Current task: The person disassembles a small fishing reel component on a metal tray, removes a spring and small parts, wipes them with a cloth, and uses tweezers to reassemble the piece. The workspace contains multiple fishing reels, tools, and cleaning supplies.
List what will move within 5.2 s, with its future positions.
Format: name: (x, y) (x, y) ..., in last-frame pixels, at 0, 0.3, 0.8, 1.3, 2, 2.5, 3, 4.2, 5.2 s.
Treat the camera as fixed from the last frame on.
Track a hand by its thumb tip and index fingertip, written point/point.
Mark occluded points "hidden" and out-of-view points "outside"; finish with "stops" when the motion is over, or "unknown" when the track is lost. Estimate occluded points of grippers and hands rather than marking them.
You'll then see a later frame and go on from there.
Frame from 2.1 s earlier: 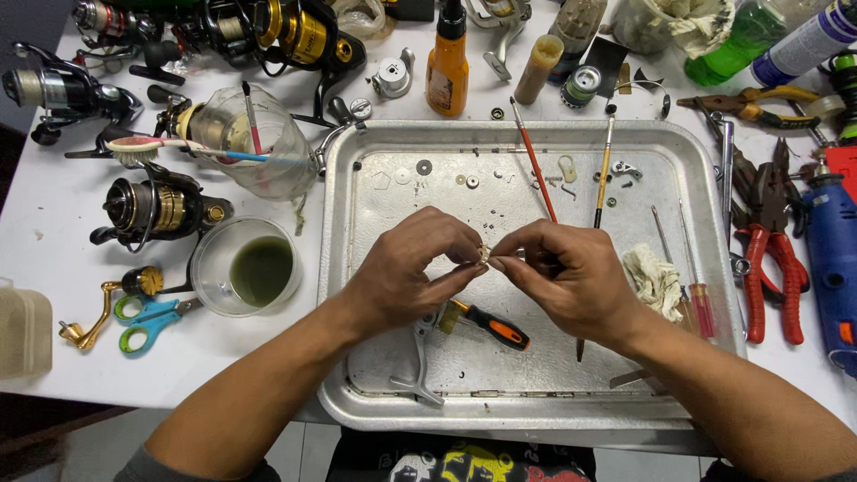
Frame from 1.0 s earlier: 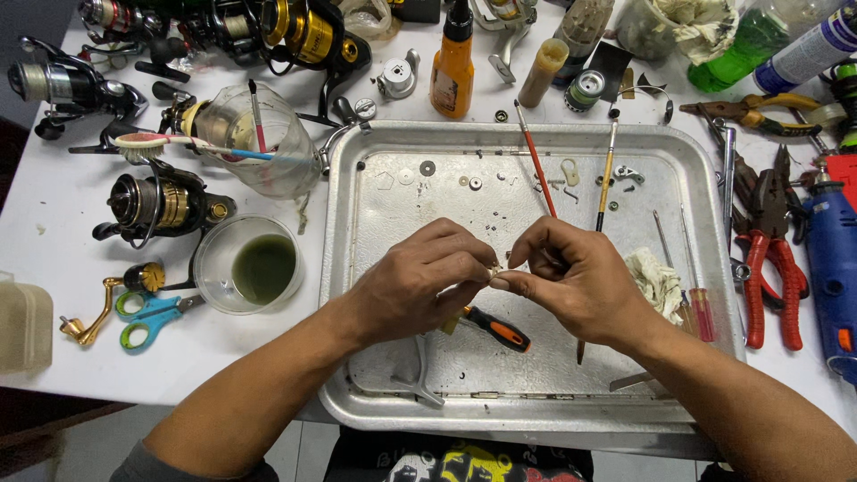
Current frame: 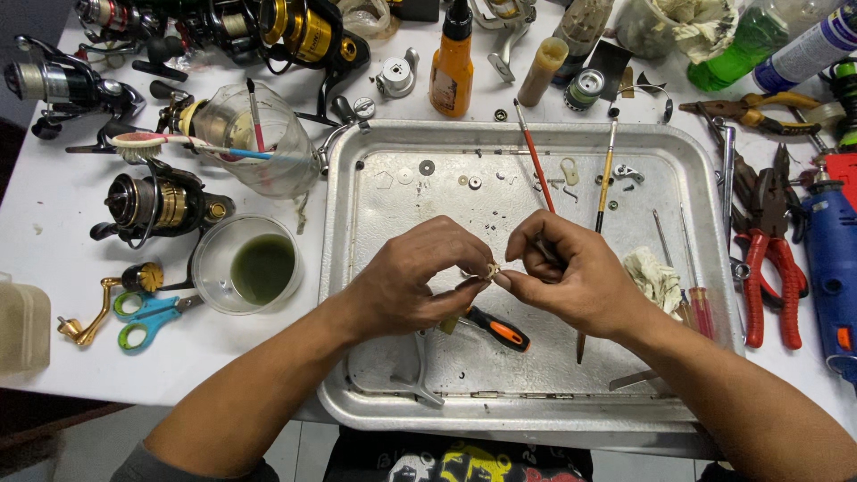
small cream plastic roller cage: (491, 270) (492, 270) (488, 265) (490, 266) (487, 258) (488, 259) (477, 242) (481, 249) (482, 252)
left hand: (487, 279)/(490, 278) (487, 279)/(492, 277) (484, 270)/(490, 259) (485, 273)/(489, 260) (482, 265)/(486, 253) (483, 263)/(484, 253) (472, 249)/(470, 238) (478, 253)/(479, 245) (474, 258)/(481, 250)
right hand: (500, 281)/(507, 258) (503, 276)/(507, 256) (500, 271)/(495, 242) (501, 270)/(493, 258) (527, 234)/(520, 221) (495, 269)/(489, 247) (509, 239)/(501, 220) (497, 254)/(491, 243) (496, 258)/(498, 247)

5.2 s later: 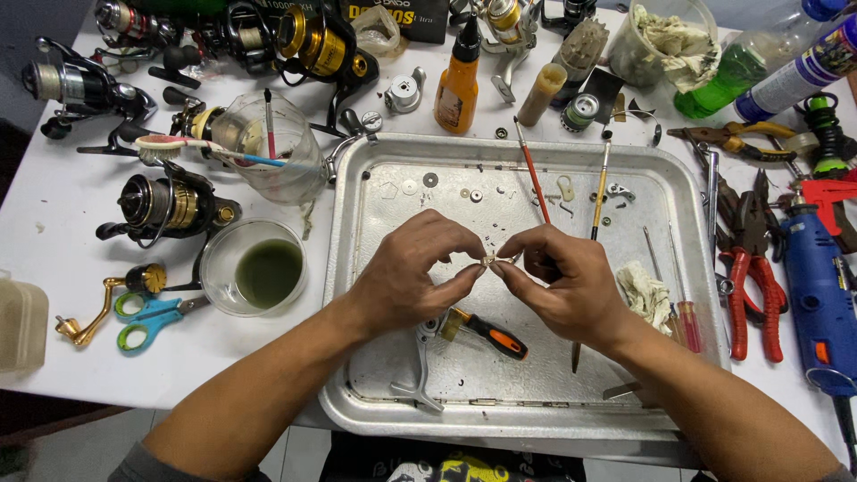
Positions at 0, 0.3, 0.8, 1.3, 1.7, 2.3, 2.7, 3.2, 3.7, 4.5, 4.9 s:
metal tweezers: hidden hidden hidden (527, 267) (530, 269) (528, 269) (527, 269) (548, 276) (532, 282) (517, 273) (517, 273)
right hand: (500, 266)/(502, 255) (495, 266)/(488, 262) (501, 266)/(495, 260) (508, 267)/(493, 270) (502, 275)/(491, 268) (499, 279)/(487, 264) (502, 278)/(487, 269) (505, 276)/(492, 265) (491, 277)/(484, 255) stops

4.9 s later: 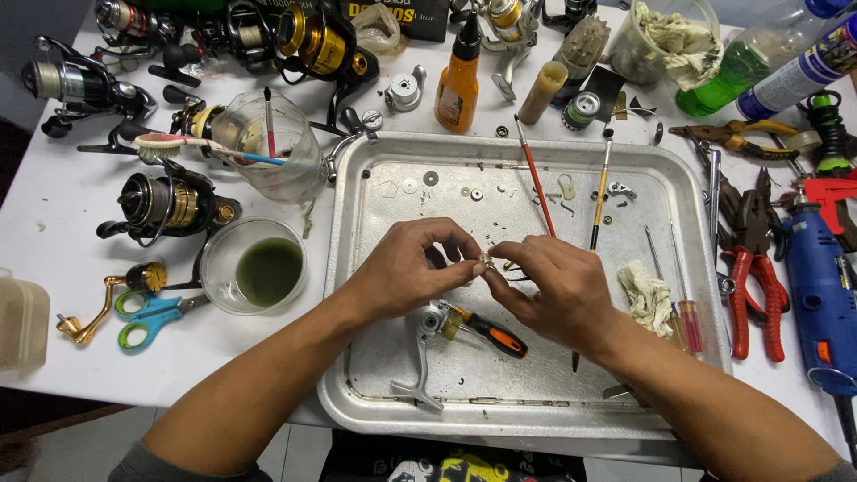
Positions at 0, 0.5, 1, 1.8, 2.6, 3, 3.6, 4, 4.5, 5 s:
metal tweezers: (518, 272) (517, 270) (509, 267) (507, 271) (516, 262) (512, 271) (511, 251) (512, 247) (506, 250) (505, 251)
left hand: (483, 270)/(476, 260) (483, 267)/(476, 255) (466, 227)/(466, 223) (451, 283)/(478, 268) (458, 280)/(476, 271) (459, 281)/(473, 270) (458, 281)/(475, 270) (457, 279)/(475, 261) (458, 270)/(472, 252) (457, 280)/(471, 262)
right hand: (486, 264)/(488, 252) (487, 264)/(489, 250) (489, 273)/(483, 256) (503, 276)/(486, 261) (508, 269)/(496, 252) (505, 274)/(495, 262) (522, 247)/(500, 238) (517, 257)/(508, 243) stops

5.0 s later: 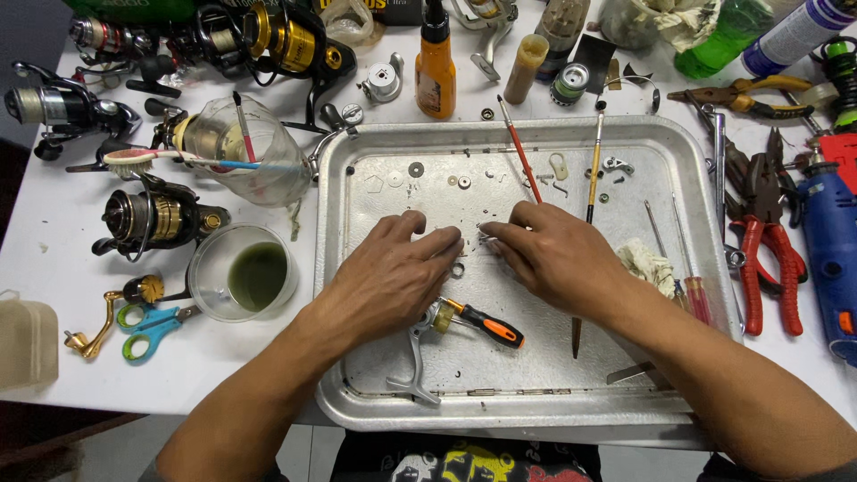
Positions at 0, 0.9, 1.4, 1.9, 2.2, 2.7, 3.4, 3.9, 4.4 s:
metal tweezers: (490, 238) (492, 240) (511, 244) (491, 244) stops
left hand: (442, 272)/(457, 252) (440, 274)/(460, 255) (422, 277)/(454, 265) (419, 271)/(454, 256) (418, 266)/(456, 253) (428, 269)/(459, 252) stops
right hand: (496, 243)/(487, 231) (499, 251)/(494, 237) (514, 254)/(508, 235) (505, 250)/(497, 234) (506, 252)/(495, 234) (497, 251)/(488, 240) stops

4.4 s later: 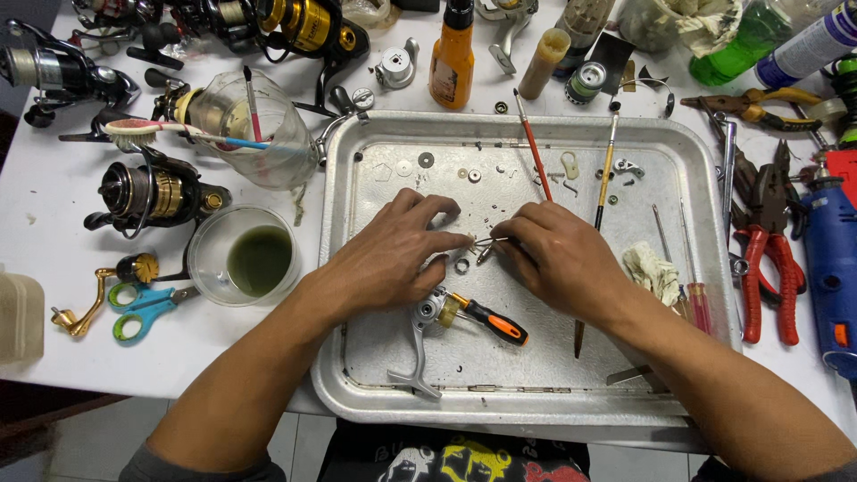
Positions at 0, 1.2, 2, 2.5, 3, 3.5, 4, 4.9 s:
left hand: (441, 263)/(468, 247) (441, 265)/(468, 248) (449, 257)/(469, 249) (454, 252)/(461, 243) (459, 247)/(466, 237) (467, 245)/(480, 230) stops

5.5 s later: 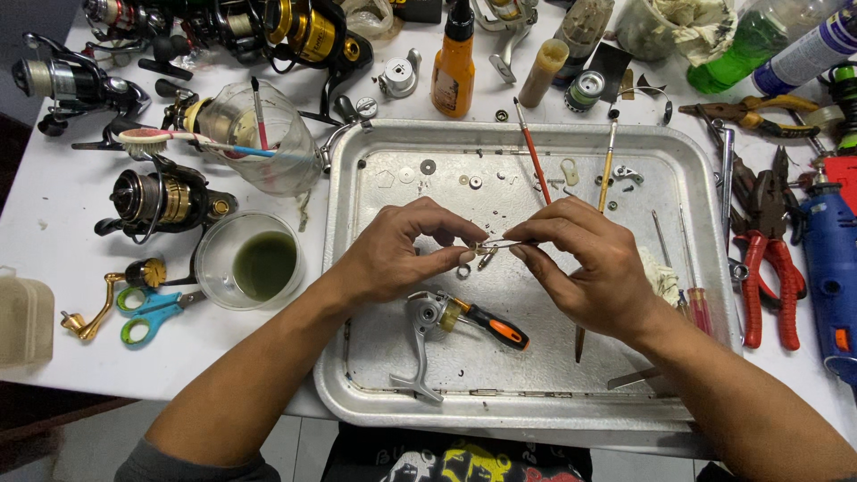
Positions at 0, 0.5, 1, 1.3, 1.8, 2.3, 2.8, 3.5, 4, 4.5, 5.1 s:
small cream plastic roller cage: (479, 248) (480, 249) (480, 248) (481, 247) (480, 246) (477, 247) (459, 223) (455, 217) (451, 213) (456, 218) (461, 223)
metal tweezers: (505, 242) (505, 243) (505, 245) (506, 242) (507, 242) (507, 245) (518, 220) (495, 257) (472, 276) (510, 261) (521, 257)
small metal ring: (463, 270) (463, 270) (463, 270) (463, 270) (463, 270) (463, 270) (463, 270) (463, 270) (453, 281) (480, 266) (502, 265)
left hand: (469, 256)/(479, 236) (469, 254)/(482, 235) (469, 253)/(482, 234) (470, 256)/(483, 237) (471, 256)/(480, 238) (471, 257)/(477, 241) (460, 233)/(459, 215) (455, 226)/(453, 211) (453, 223)/(449, 209) (453, 229)/(453, 213) (454, 232)/(460, 220)
right hand: (515, 240)/(508, 235) (513, 240)/(506, 236) (514, 243)/(507, 235) (516, 242)/(507, 232) (515, 241)/(508, 233) (514, 240)/(507, 237) (527, 230)/(521, 213) (497, 266)/(491, 251) (474, 285)/(463, 268) (515, 274)/(509, 263) (523, 272)/(511, 250)

